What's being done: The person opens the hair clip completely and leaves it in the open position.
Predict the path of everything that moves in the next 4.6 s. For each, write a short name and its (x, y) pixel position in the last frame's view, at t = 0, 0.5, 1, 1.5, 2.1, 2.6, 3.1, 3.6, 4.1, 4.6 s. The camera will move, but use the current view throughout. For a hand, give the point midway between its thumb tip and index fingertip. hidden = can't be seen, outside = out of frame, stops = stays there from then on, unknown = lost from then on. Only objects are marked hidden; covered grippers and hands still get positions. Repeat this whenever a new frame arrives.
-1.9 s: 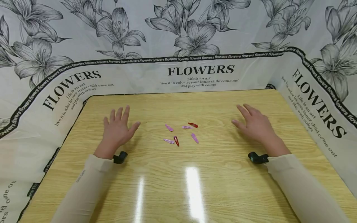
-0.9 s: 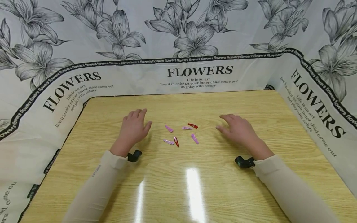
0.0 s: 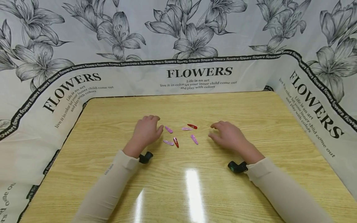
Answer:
left hand: (167, 122) (175, 125) (182, 129) (188, 131) (193, 133) (197, 135) (197, 136) (197, 137) (196, 135) (196, 134)
right hand: (215, 131) (212, 135) (208, 139) (205, 143) (204, 144) (203, 145) (202, 144) (204, 143) (205, 137) (204, 134)

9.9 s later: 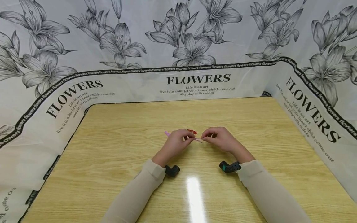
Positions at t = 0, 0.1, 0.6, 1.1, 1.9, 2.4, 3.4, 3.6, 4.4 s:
pink snap hair clip: (198, 139) (199, 139) (202, 141) (205, 142) stops
left hand: (200, 139) (201, 139) (204, 140) (206, 141) (209, 142) (209, 142) (202, 139) (200, 138) (189, 137)
right hand: (208, 138) (208, 138) (210, 138) (213, 139) (215, 141) (215, 141) (211, 139) (209, 139) (200, 141)

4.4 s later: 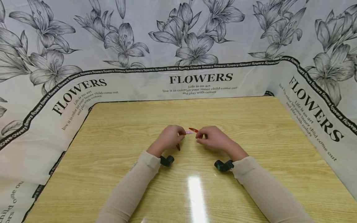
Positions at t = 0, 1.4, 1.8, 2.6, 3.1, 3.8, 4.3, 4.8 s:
red snap hair clip: (178, 147) (178, 147) (178, 147) (178, 145) (178, 145) (180, 142) (182, 136) (184, 134)
left hand: (191, 135) (180, 139) (181, 141) (182, 142) (181, 142) (182, 141) (184, 135) (186, 132)
right hand: (202, 140) (192, 145) (190, 148) (186, 150) (187, 149) (190, 146) (192, 140) (194, 136)

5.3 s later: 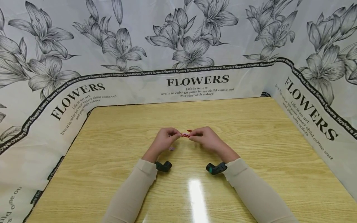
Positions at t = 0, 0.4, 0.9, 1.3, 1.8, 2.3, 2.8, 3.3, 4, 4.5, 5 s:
red snap hair clip: (185, 135) (186, 135) (187, 135) (187, 136) (188, 137) (188, 137) (188, 138) (189, 140) (191, 143) stops
left hand: (187, 135) (188, 135) (189, 135) (189, 135) (189, 135) (189, 136) (190, 137) (191, 139) (193, 142) stops
right hand: (194, 137) (196, 136) (197, 135) (197, 136) (197, 136) (197, 136) (198, 137) (198, 140) (200, 142) stops

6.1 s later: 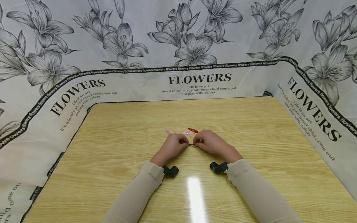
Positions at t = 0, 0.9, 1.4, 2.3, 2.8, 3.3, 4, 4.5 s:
left hand: (194, 144) (194, 144) (191, 142) (182, 139) (175, 139) (171, 141) (170, 143) (171, 144)
right hand: (200, 145) (200, 144) (200, 143) (193, 144) (189, 143) (185, 143) (181, 147) (180, 148)

